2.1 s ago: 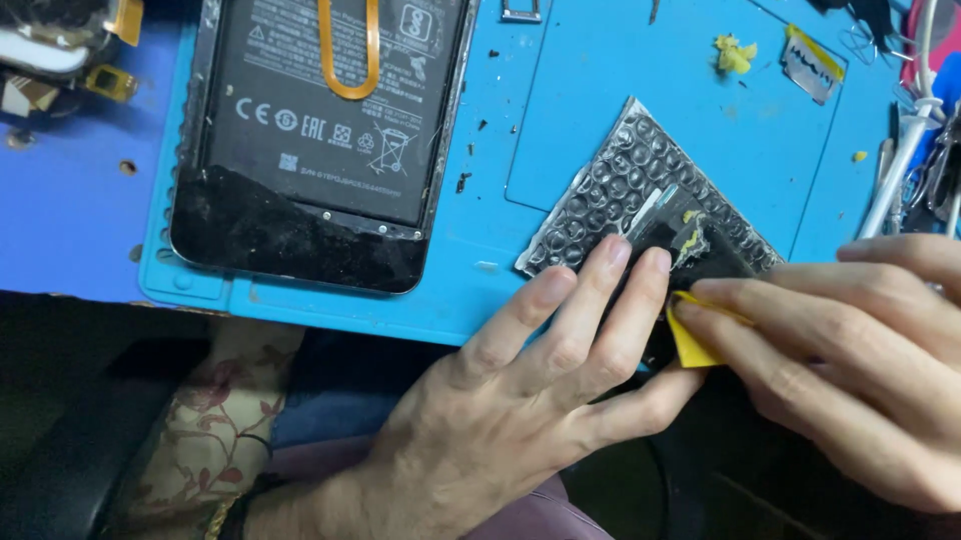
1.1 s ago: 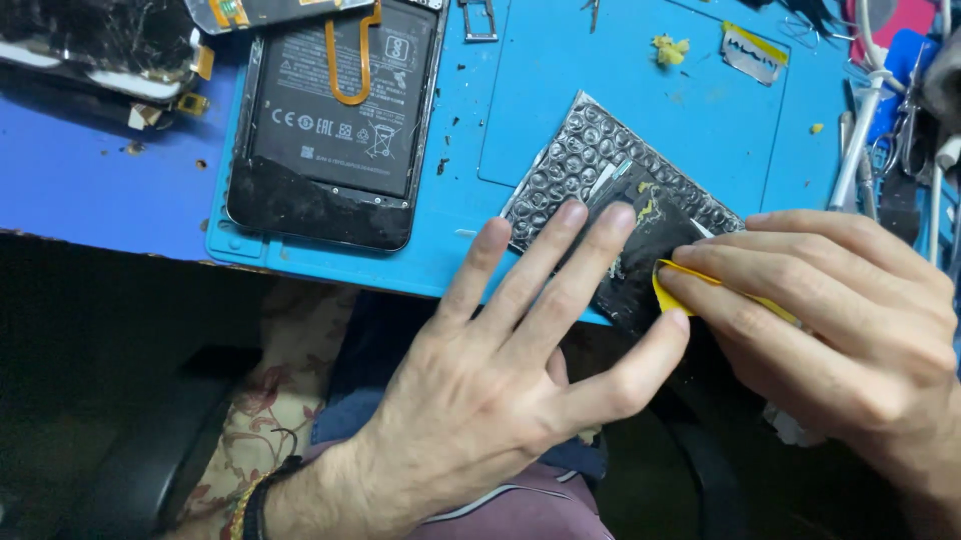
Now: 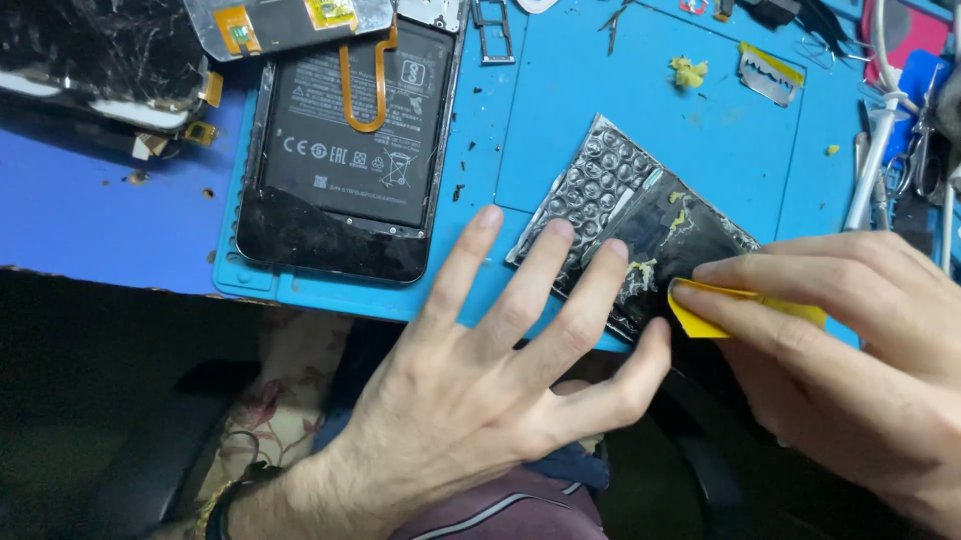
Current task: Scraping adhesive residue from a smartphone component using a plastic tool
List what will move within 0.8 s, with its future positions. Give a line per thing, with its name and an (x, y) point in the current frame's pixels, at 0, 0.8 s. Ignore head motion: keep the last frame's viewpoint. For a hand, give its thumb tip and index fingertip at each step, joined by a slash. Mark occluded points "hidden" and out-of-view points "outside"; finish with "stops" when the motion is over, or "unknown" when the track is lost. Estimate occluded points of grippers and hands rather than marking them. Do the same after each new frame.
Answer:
yellow plastic scraper card: (712, 314) (680, 312)
left hand: (625, 346)/(658, 326) (600, 324)/(646, 307)
right hand: (720, 321)/(679, 288) (706, 349)/(658, 290)

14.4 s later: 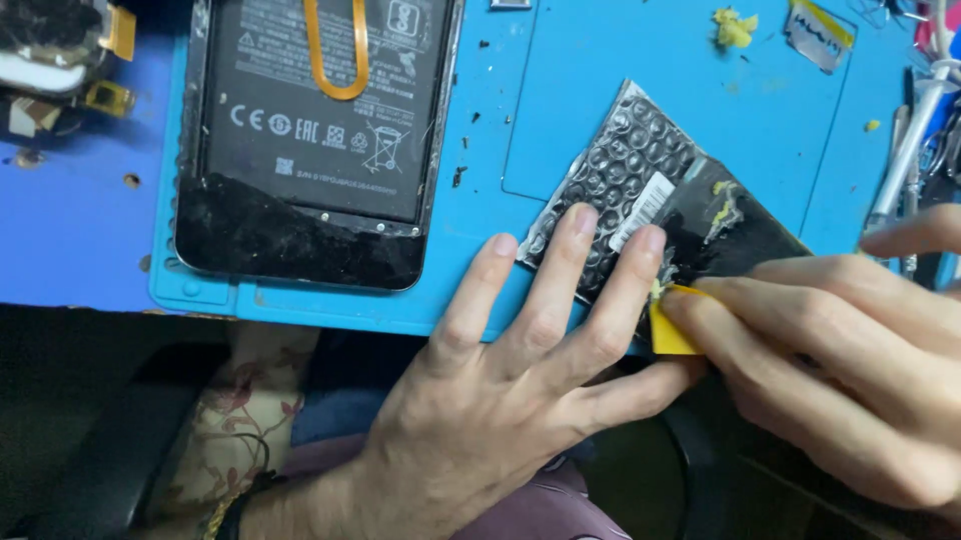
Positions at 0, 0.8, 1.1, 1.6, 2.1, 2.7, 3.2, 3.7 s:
yellow plastic scraper card: hidden (710, 385) (670, 349) (687, 352) (714, 355) (948, 288) (905, 255) outside
black phone screen panel with adhesive residue: (728, 247) (752, 290) (729, 257) (741, 249) (731, 260) (693, 278) hidden hidden
left hand: (670, 364)/(711, 314) (674, 428)/(728, 375) (633, 325)/(635, 262) (634, 310)/(654, 254) (642, 346)/(637, 248) (641, 333)/(614, 240) unknown

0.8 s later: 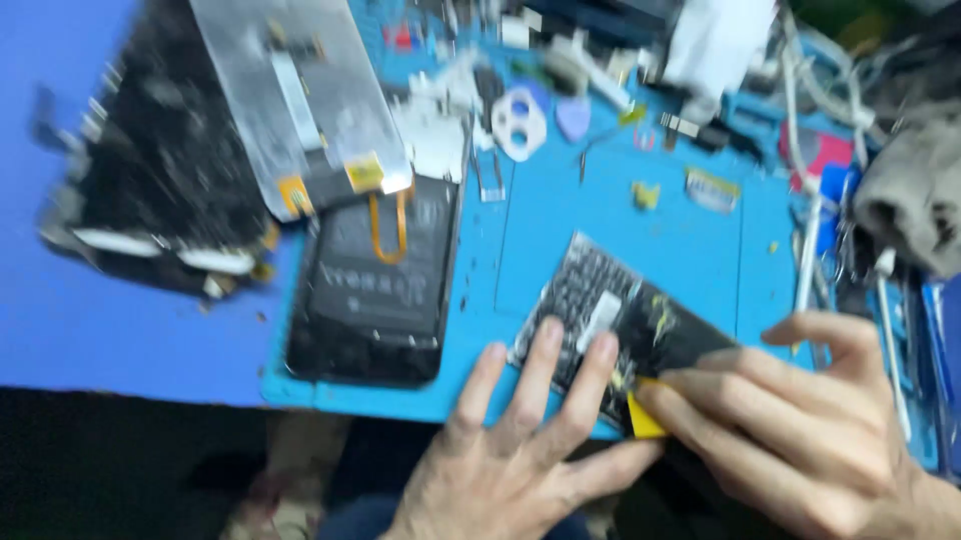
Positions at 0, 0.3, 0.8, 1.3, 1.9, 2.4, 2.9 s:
yellow plastic scraper card: (649, 414) (624, 392) (630, 389) (656, 394) (792, 335) (793, 317) (824, 312)
black phone screen panel with adhesive residue: (679, 345) (667, 323) (674, 316) (671, 325) (658, 344) hidden hidden
left hand: (635, 457)/(669, 410) (602, 377)/(598, 328) (601, 365)/(610, 322) (610, 394)/(600, 318) (624, 392)/(589, 314) unknown
right hand: (687, 440)/(655, 394) (650, 360)/(668, 393) (653, 358)/(687, 392) (669, 355)/(710, 398) (796, 346)/(756, 307) (790, 320)/(767, 275) (829, 325)/(788, 283)

